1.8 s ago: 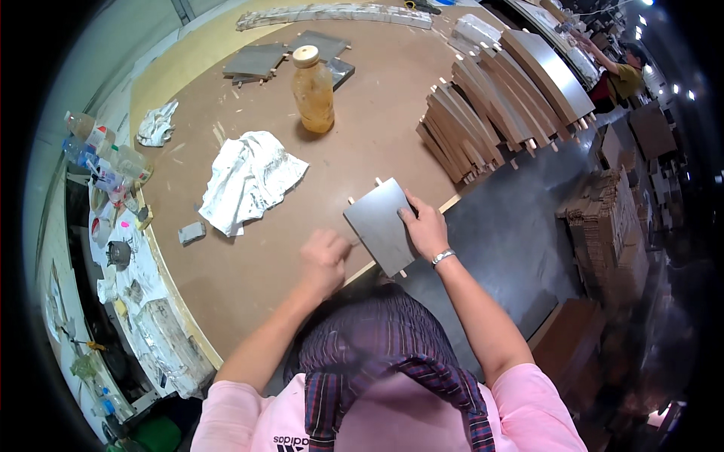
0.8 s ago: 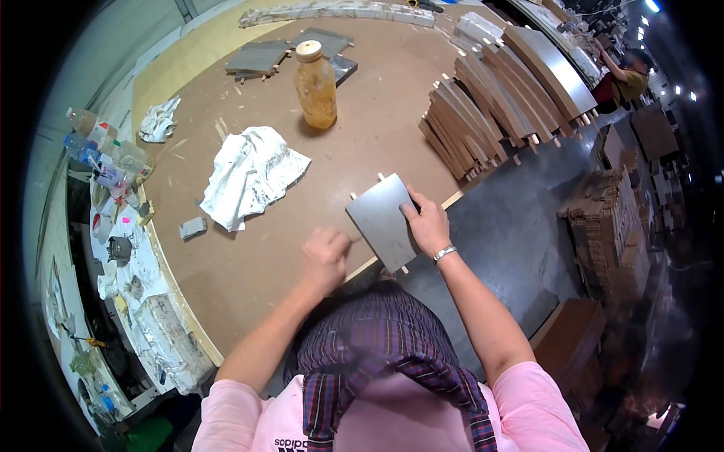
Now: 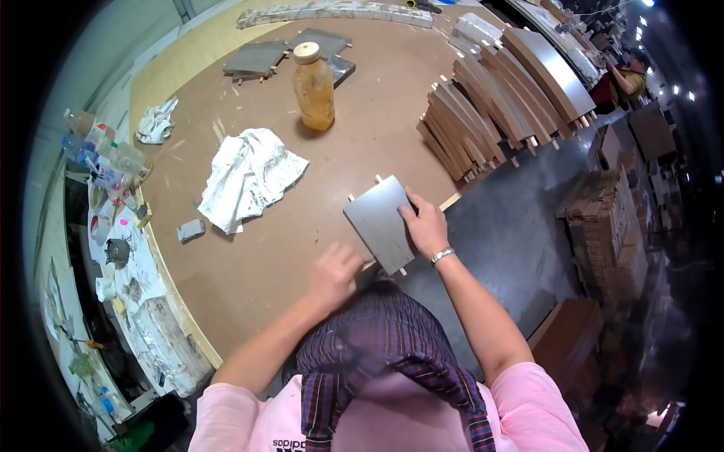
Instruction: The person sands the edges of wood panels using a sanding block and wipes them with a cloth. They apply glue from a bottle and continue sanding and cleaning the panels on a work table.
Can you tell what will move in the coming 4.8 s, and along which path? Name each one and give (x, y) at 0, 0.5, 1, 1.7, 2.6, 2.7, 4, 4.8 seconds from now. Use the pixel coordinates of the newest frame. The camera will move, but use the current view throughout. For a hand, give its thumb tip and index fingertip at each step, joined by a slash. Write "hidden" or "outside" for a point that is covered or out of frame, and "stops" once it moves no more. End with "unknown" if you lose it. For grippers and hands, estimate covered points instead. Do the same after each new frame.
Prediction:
small grey wood panel with dowels: (385, 224) (383, 223) (380, 236) (362, 229) (353, 221) stops
large white cloth: (249, 177) (249, 177) (249, 177) (254, 169) (332, 268) (336, 266) (289, 255) (293, 261)
amber bottle with white cap: (313, 89) (313, 89) (313, 89) (313, 89) (313, 89) (313, 89) (325, 202) (347, 191)
thin dark metal blade: (365, 266) (271, 249) (207, 251) stops
left hand: (350, 267)/(358, 263) (267, 256)/(268, 247) (359, 251)/(352, 212) (242, 184)/(230, 166) (303, 298)/(284, 279) (318, 297)/(289, 267) (287, 227)/(281, 204) (275, 230)/(288, 214)
right hand: (402, 205)/(407, 188) (400, 206)/(407, 190) (407, 236)/(405, 224) (396, 225)/(392, 220) (365, 257)/(352, 254) (363, 261)/(348, 259) (347, 215)/(325, 174) (362, 193)/(340, 168)

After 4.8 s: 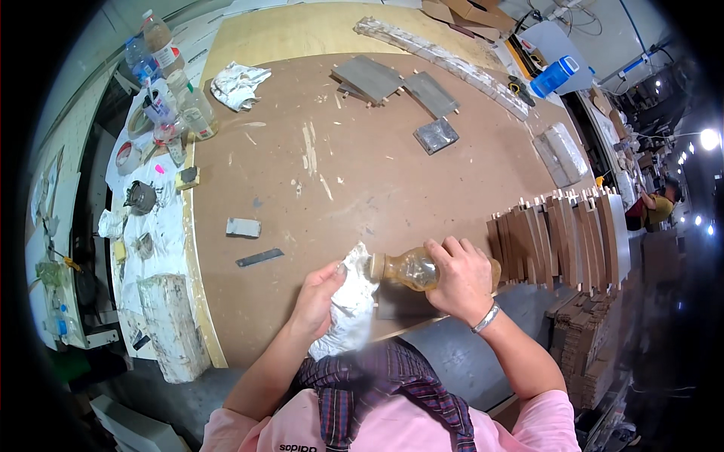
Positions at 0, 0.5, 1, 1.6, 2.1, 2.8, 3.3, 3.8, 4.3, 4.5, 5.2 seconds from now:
small grey wood panel with dowels: (409, 296) (409, 296) (413, 294) (414, 293) (415, 295) (411, 293) (412, 294) (416, 302) (460, 338) (480, 327) (479, 366)
large white cloth: (348, 305) (347, 304) (360, 300) (356, 304) (338, 289) (322, 288) (342, 265) (301, 275) (365, 301) (390, 311) (454, 315)
amber bottle with white cap: (430, 270) (414, 170) stops
left hand: (344, 273)/(360, 261) (339, 271)/(349, 255) (415, 285)/(424, 268) (413, 288)/(426, 268) (404, 279)/(417, 261) (396, 273)/(402, 259) (403, 271)/(412, 259) (373, 286)/(364, 260) (400, 304)/(401, 285) (422, 318)/(422, 300) (478, 327)/(484, 319)
right hand: (439, 275)/(431, 247) (393, 190)/(418, 147) (425, 324)/(442, 268) (414, 326)/(439, 289) (413, 325)/(435, 291) (410, 326)/(433, 293) (411, 323)/(434, 291) (423, 334)/(443, 295) (459, 372)/(529, 332) (478, 356)/(490, 318) (483, 376)/(485, 339)

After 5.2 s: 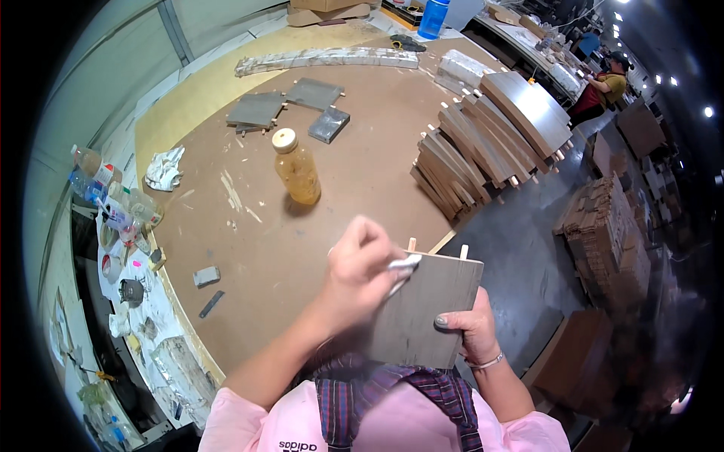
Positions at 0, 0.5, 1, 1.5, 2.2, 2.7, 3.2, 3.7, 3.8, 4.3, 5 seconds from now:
small grey wood panel with dowels: (423, 310) (424, 312) (423, 306) (415, 305) (402, 284) (392, 284) (398, 294) (393, 292) (393, 291) (388, 283) (384, 285)
large white cloth: (398, 271) (381, 252) (327, 222) stops
small grey sanding pad: (206, 276) (206, 276) (206, 276) (206, 276) (212, 273) (233, 262) (317, 285) (320, 296) (324, 299) (323, 292) (323, 287)
left hand: (402, 271)/(400, 260) (386, 241)/(373, 230) (387, 288)/(391, 275) (375, 290)/(388, 288) (214, 281)/(205, 264) (236, 281)/(231, 259) (301, 284)/(323, 268) (318, 312)/(316, 278) (320, 314)/(321, 280) (321, 304)/(323, 272) (320, 298)/(323, 265)
right hand: (442, 319)/(432, 281) (444, 321)/(433, 285) (444, 316)/(437, 276) (432, 310)/(421, 276) (415, 298)/(409, 267) (405, 298)/(400, 271) (411, 310)/(406, 276) (405, 308)/(399, 276) (404, 307)/(399, 275) (399, 298)/(395, 269) (398, 299)/(393, 271)

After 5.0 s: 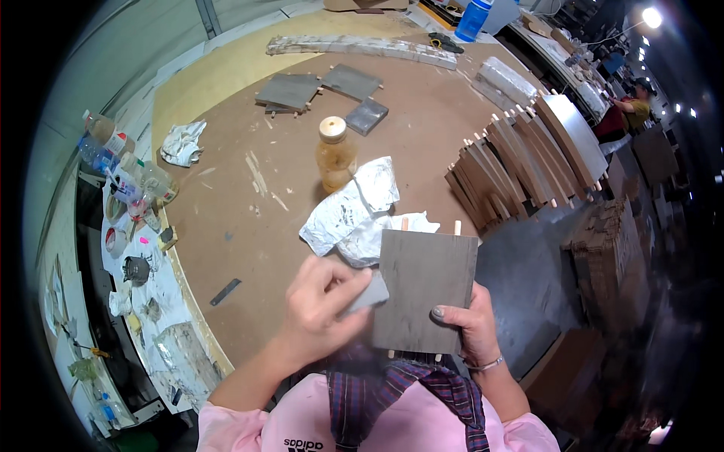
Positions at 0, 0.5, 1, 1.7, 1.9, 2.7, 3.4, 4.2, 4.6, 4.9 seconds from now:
small grey wood panel with dowels: (424, 292) (425, 294) (419, 298) (420, 297) (420, 294) (425, 291) (460, 274) (405, 268) (384, 252) (387, 254)
large white cloth: (359, 218) (359, 218) (359, 218) (359, 218) (359, 218) (359, 218) (372, 219) (290, 242) (259, 281) (298, 315)
small grey sanding pad: (368, 292) (374, 291) (368, 301) (375, 306) (366, 290) (313, 240) (221, 249) stops
left hand: (359, 300)/(370, 268) (360, 309)/(380, 280) (352, 307)/(377, 284) (356, 317)/(377, 294) (355, 304)/(368, 276) (312, 251)/(306, 222) (367, 233)/(368, 203) (258, 242)/(267, 226) (231, 299)/(244, 276) (266, 316)/(279, 298)
right hand: (439, 307)/(433, 278) (439, 310)/(432, 280) (436, 312)/(427, 283) (433, 312)/(424, 283) (434, 311)/(427, 281) (436, 313)/(431, 284) (469, 292)/(468, 266) (415, 274)/(412, 260) (396, 255)/(408, 229) (340, 294)/(334, 274)

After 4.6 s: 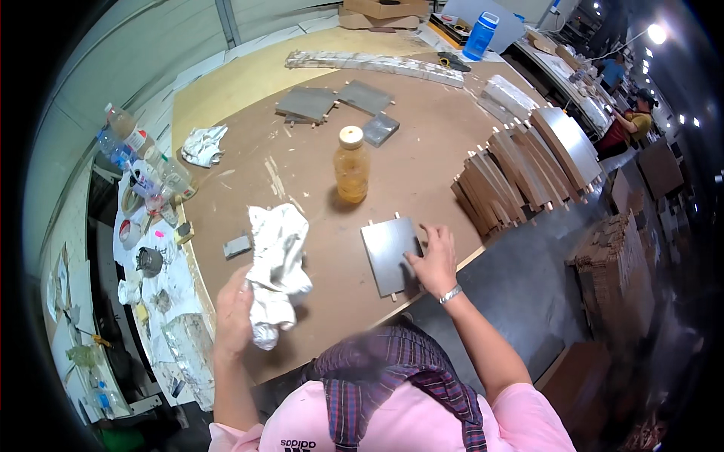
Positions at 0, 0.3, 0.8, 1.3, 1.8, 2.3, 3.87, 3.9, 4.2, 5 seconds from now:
large white cloth: (277, 269) (312, 304) (342, 287) (321, 282) (326, 278) (305, 258) (306, 263) (308, 262) (317, 267) (313, 274)
amber bottle with white cap: (351, 167) (351, 167) (351, 167) (351, 167) (351, 167) (352, 163) (362, 179) (367, 175) (375, 168) (371, 168)
left hand: (249, 284)/(262, 266) (282, 301)/(295, 286) (350, 302)/(340, 253) (313, 283)/(314, 269) (328, 275)/(329, 258) (304, 243)/(307, 229) (307, 241)/(315, 224) (311, 239)/(318, 222) (369, 271)/(383, 254) (365, 267)/(375, 249)
right hand: (405, 258)/(416, 234) (351, 289)/(347, 270) (373, 272)/(361, 266) (343, 263)/(337, 234) (361, 226)/(364, 201) (349, 190)/(362, 161) (369, 211)/(371, 179) (366, 203)/(373, 172) (375, 203)/(391, 169) (402, 231)/(401, 220)

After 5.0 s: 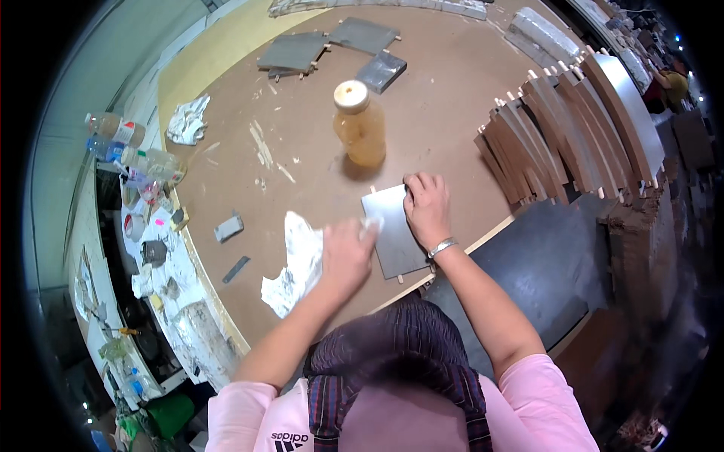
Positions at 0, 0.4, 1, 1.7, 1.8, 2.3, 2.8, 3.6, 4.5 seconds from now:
small grey wood panel with dowels: (398, 231) (398, 229) (399, 230) (398, 232) (397, 232) (398, 233) (407, 242) (425, 334) (401, 323)
large white cloth: (301, 262) (295, 256) (299, 261) (295, 242) (295, 243) (292, 297) (350, 276) (325, 257) (272, 235)
left hand: (365, 243)/(375, 221) (358, 230)/(362, 206) (365, 244)/(374, 220) (356, 217)/(369, 194) (359, 224)/(372, 199) (350, 288)/(359, 275) (414, 292)/(437, 263) (322, 178)/(328, 158) (370, 264)/(388, 223)
right hand: (409, 195)/(408, 183) (404, 192)/(405, 181) (402, 196)/(402, 185) (400, 196)/(401, 186) (401, 196)/(401, 185) (381, 234)/(409, 191) (461, 233)/(415, 229) (494, 284)/(406, 255) (427, 299)/(486, 217)

